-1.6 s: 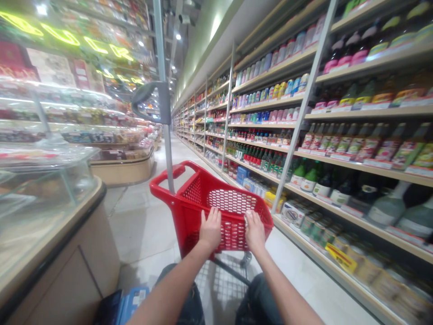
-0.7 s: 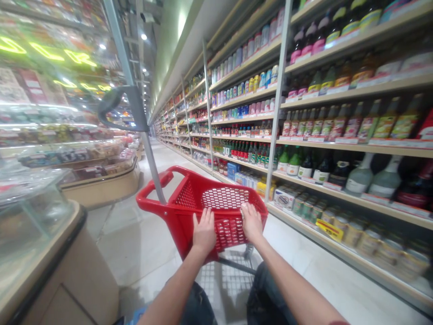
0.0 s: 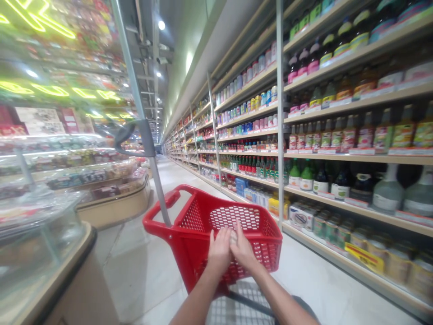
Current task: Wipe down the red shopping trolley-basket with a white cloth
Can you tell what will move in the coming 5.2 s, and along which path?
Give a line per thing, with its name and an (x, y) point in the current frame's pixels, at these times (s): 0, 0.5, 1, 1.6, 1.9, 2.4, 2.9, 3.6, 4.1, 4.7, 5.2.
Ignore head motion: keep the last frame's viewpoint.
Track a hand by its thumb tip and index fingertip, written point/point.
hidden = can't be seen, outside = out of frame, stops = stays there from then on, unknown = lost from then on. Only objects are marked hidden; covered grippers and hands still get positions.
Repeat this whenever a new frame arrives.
white cloth: (233, 237) (235, 234) (185, 234) (186, 237) (199, 241) (187, 208) (150, 199) (156, 222) (165, 252) (182, 274) (170, 278)
left hand: (228, 244)/(231, 229) (236, 241)/(236, 231) (183, 229)/(187, 222) (182, 239)/(190, 229) (198, 239)/(206, 231) (186, 235)/(179, 214) (154, 243)/(164, 227) (150, 250)/(159, 227) (153, 272)/(153, 247) (182, 285)/(193, 276) (167, 289)/(165, 275)
right hand: (233, 242)/(235, 219) (236, 238)/(238, 224) (235, 247)/(232, 237) (237, 250)/(234, 238) (237, 251)/(234, 238) (190, 213)/(192, 197) (159, 208)/(146, 205) (168, 230)/(155, 229) (178, 262)/(165, 260) (189, 300)/(177, 275) (186, 286)/(176, 281)

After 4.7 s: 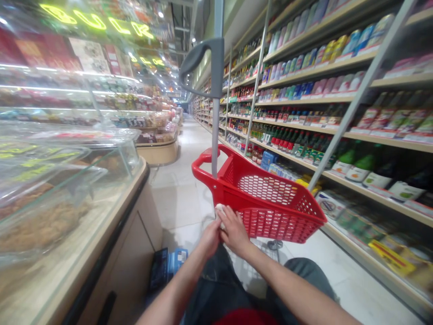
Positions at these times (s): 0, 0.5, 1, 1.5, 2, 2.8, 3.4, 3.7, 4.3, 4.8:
white cloth: (220, 211) (208, 211) (226, 200) (250, 199) (269, 205) (280, 223) (293, 224) (302, 224) (304, 227) (289, 222)
left hand: (222, 218)/(229, 216) (205, 218)/(202, 209) (218, 223)/(217, 209) (235, 226)/(236, 210) (252, 229)/(254, 211) (271, 242)/(278, 225) (286, 242)/(287, 224) (288, 244)/(296, 230) (290, 239)/(298, 225) (278, 233)/(287, 219)
right hand: (223, 229)/(216, 211) (220, 220)/(213, 215) (231, 211)/(224, 203) (254, 212)/(247, 203) (272, 219)/(265, 208) (285, 237)/(277, 225) (298, 237)/(289, 225) (304, 237)/(296, 228) (306, 241)/(297, 229) (293, 235)/(284, 226)

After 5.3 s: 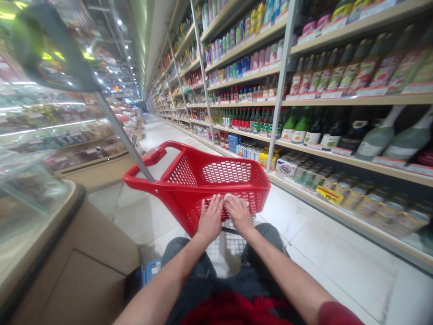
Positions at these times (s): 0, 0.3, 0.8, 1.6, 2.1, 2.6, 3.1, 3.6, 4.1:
white cloth: (228, 199) (225, 194) (211, 197) (186, 198) (170, 196) (156, 198) (165, 189) (205, 188) (217, 187)
left hand: (219, 217)/(223, 200) (207, 216)/(209, 199) (197, 216)/(199, 200) (175, 220)/(178, 200) (161, 224)/(160, 202) (154, 227)/(152, 205) (158, 201)/(154, 182) (169, 199)/(172, 182) (193, 199)/(195, 184)
right hand: (231, 210)/(224, 206) (229, 207)/(221, 201) (216, 210)/(208, 205) (189, 209)/(182, 206) (173, 207)/(165, 204) (161, 209)/(152, 205) (168, 191)/(160, 185) (208, 190)/(203, 182) (217, 186)/(215, 182)

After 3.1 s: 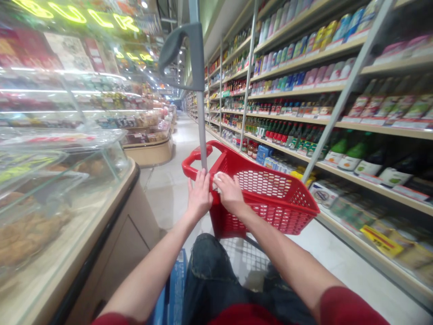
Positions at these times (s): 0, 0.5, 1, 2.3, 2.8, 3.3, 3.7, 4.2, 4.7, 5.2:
white cloth: (216, 182) (250, 192) (262, 194) (300, 198) (288, 196) (271, 193) (243, 182) (259, 183) (252, 184) (244, 184)
left hand: (208, 192)/(208, 174) (217, 193)/(221, 178) (238, 199)/(241, 185) (256, 207)/(259, 192) (244, 201)/(243, 185) (222, 187)/(222, 173) (227, 187)/(224, 172) (240, 190)/(238, 176) (242, 196)/(241, 182) (241, 196)/(238, 184)
right hand: (220, 186)/(212, 178) (253, 195)/(248, 186) (263, 194)/(260, 188) (299, 203)/(291, 199) (286, 200)/(281, 195) (272, 198)/(267, 190) (243, 187)/(239, 178) (261, 186)/(258, 182) (253, 189)/(251, 189) (246, 190)/(242, 179)

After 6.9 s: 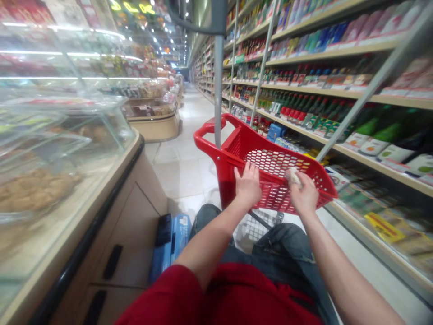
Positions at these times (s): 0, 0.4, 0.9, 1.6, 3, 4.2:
white cloth: (293, 177) (286, 175) (280, 173) (290, 178) (279, 172) (247, 156)
left hand: (260, 184)/(258, 168) (255, 183)/(257, 169) (255, 185)/(257, 169) (255, 184)/(255, 168) (254, 185)/(255, 167) (227, 161)/(224, 144)
right hand: (293, 184)/(293, 173) (289, 178)/(288, 173) (285, 177)/(283, 173) (289, 185)/(289, 173) (278, 184)/(275, 170) (247, 165)/(245, 151)

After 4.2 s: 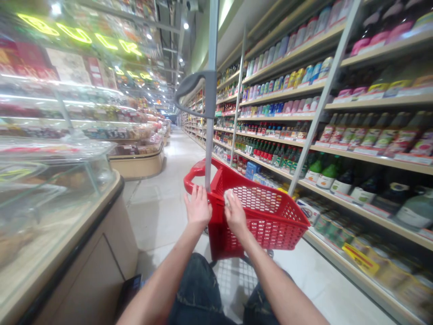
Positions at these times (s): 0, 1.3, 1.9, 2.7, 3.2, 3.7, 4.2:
red shopping trolley: (245, 213) (242, 216) (246, 212) (248, 205) (236, 212) (233, 210) (228, 209)
white cloth: (228, 198) (205, 198) (225, 201) (234, 205) (247, 204) (266, 197) (264, 196)
left hand: (209, 203)/(207, 187) (198, 201)/(199, 191) (212, 203)/(212, 197) (225, 211)/(228, 193) (242, 214)/(244, 200) (243, 213)/(238, 192) (235, 210)/(230, 189)
right hand: (229, 206)/(226, 193) (213, 204)/(203, 195) (233, 210)/(224, 199) (242, 214)/(233, 195) (255, 213)/(245, 195) (271, 208)/(261, 192) (265, 203)/(261, 190)

